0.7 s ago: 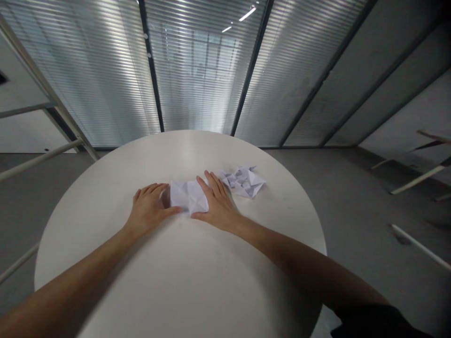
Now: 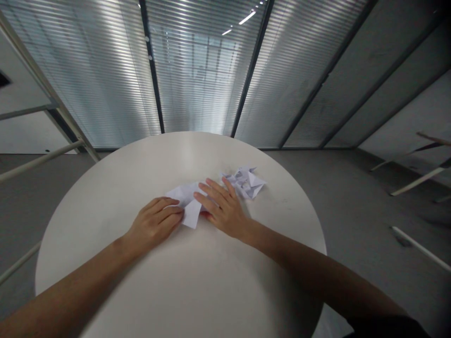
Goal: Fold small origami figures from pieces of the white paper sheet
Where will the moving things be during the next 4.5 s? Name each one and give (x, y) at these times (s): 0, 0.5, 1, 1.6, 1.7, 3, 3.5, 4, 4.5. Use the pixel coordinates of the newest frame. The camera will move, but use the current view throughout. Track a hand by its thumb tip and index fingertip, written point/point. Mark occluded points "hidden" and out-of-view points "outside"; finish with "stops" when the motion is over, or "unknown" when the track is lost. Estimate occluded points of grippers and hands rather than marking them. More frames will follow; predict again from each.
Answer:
white origami paper sheet: (189, 201) (204, 209) (190, 206) (190, 202) (190, 203) (192, 213) (195, 206) (193, 190) (185, 193)
left hand: (178, 218)/(182, 218) (192, 232)/(195, 205) (181, 234)/(179, 213) (182, 234)/(186, 218) (178, 222)/(183, 215) (168, 264)/(188, 210) (172, 216)/(180, 210) (175, 204)/(168, 176) (179, 205)/(183, 197)
right hand: (205, 211)/(195, 196) (212, 204)/(198, 196) (212, 226)/(205, 223) (208, 226)/(201, 222) (208, 226)/(199, 220) (209, 245)/(200, 204) (215, 238)/(207, 204) (210, 199)/(217, 176) (191, 201)/(189, 182)

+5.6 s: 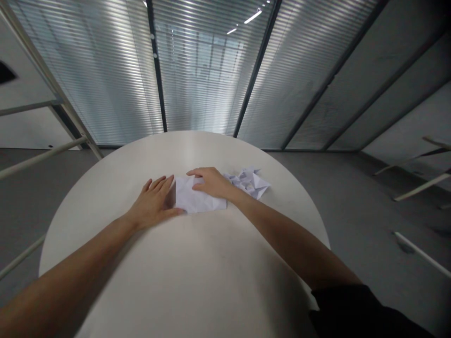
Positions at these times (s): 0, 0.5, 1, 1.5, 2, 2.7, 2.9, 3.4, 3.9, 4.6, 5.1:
white origami paper sheet: (196, 196) (198, 195) (195, 191) (194, 190) (187, 199) (185, 206) (186, 205) (193, 206) stops
left hand: (182, 211)/(176, 179) (185, 218)/(190, 217) (189, 210)/(194, 198) (190, 222)/(198, 212) (183, 254)/(199, 234) (163, 236)/(180, 213) (165, 232)/(179, 218) (182, 211)/(185, 208) (195, 223)/(187, 211) (181, 205)/(186, 204) (186, 206)/(179, 209)
right hand: (194, 185)/(187, 175) (210, 221)/(209, 221) (213, 206)/(208, 192) (211, 212)/(205, 210) (200, 211)/(206, 199) (198, 222)/(196, 204) (199, 223)/(197, 206) (201, 222)/(200, 208) (201, 219)/(199, 203) (208, 207)/(198, 199) (203, 209)/(194, 204)

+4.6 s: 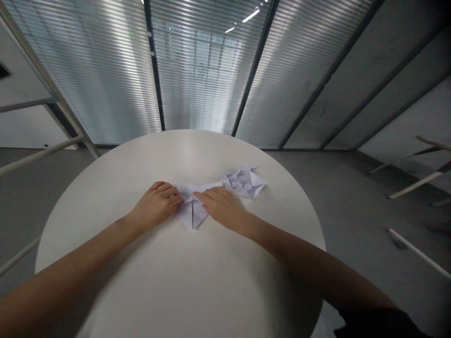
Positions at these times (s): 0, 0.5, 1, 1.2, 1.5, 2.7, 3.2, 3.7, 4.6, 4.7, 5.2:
white origami paper sheet: (191, 205) (191, 204) (191, 203) (192, 205) (191, 209) (194, 202) (197, 197) (198, 199) (195, 196) (195, 198) (204, 191)
left hand: (178, 203)/(183, 202) (183, 204)/(176, 207) (170, 202)/(167, 205) (173, 200)/(173, 199) (172, 206)/(178, 189) (176, 205)/(180, 194) (180, 213)/(195, 211) (176, 218)/(180, 212) (203, 191)/(194, 197) (203, 192)/(194, 199) (197, 199)/(192, 206)
right hand: (204, 205)/(195, 197) (200, 207)/(191, 202) (210, 203)/(215, 205) (206, 204)/(203, 190) (206, 208)/(203, 192) (215, 205)/(213, 199) (215, 214)/(200, 210) (230, 215)/(219, 211) (190, 209)/(202, 195) (192, 212)/(204, 195) (203, 191)/(205, 184)

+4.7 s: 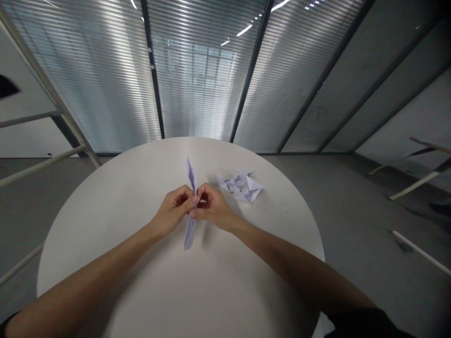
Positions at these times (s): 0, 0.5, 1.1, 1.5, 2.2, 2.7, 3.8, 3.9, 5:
white origami paper sheet: (192, 203) (201, 196) (195, 215) (195, 217) (196, 217) (195, 210) (196, 214) (197, 222) (201, 202)
left hand: (199, 197)/(191, 204) (194, 205)/(190, 211) (176, 211)/(184, 208) (175, 218)/(184, 215) (182, 209)/(190, 205) (181, 203)/(180, 203) (183, 213)/(183, 206) (180, 212)/(180, 215) (190, 207)/(182, 192)
right hand: (189, 216)/(201, 200) (200, 197)/(202, 190) (214, 210)/(205, 208) (214, 217)/(205, 215) (206, 211)/(207, 202) (206, 203)/(206, 204) (212, 211)/(207, 204) (214, 212)/(209, 213) (199, 206)/(200, 202)

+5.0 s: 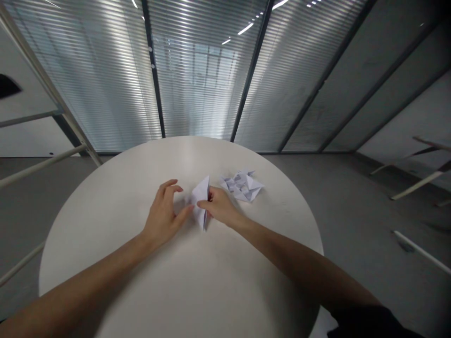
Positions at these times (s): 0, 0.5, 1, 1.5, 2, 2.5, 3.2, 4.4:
white origami paper sheet: (201, 201) (195, 202) (200, 198) (192, 211) (195, 213) (195, 213) (195, 213) (197, 218)
left hand: (190, 205)/(182, 190) (201, 218)/(190, 201) (190, 209)/(189, 208) (180, 204)/(180, 193) (185, 215)/(184, 218) (187, 206)/(189, 200) (187, 219)/(190, 221) (190, 223)/(190, 217)
right hand: (199, 204)/(200, 201) (191, 210)/(196, 199) (197, 198)/(201, 198) (202, 204)/(200, 202) (206, 217)/(206, 217) (200, 209)/(202, 199) (209, 216)/(204, 219) (200, 219)/(196, 206)

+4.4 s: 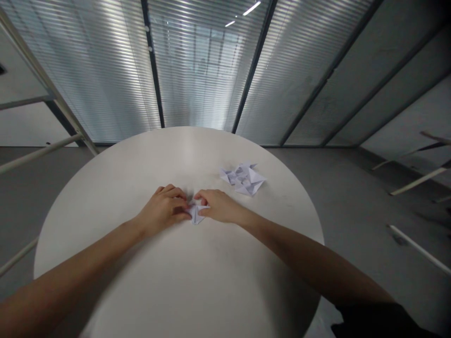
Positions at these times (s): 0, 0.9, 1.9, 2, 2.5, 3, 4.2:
white origami paper sheet: (197, 211) (197, 200) (191, 196) (192, 196) (194, 197) (194, 206) (194, 200)
left hand: (189, 216)/(189, 211) (194, 197)/(186, 197) (189, 190)/(186, 192) (192, 194)/(189, 192) (195, 200)/(188, 191) (184, 208)/(190, 208) (190, 199)/(188, 200)
right hand: (200, 212)/(195, 199) (197, 196)/(202, 196) (193, 195)/(195, 195) (193, 194)/(197, 193) (198, 196)/(198, 187) (206, 208)/(199, 209) (196, 200)/(197, 199)

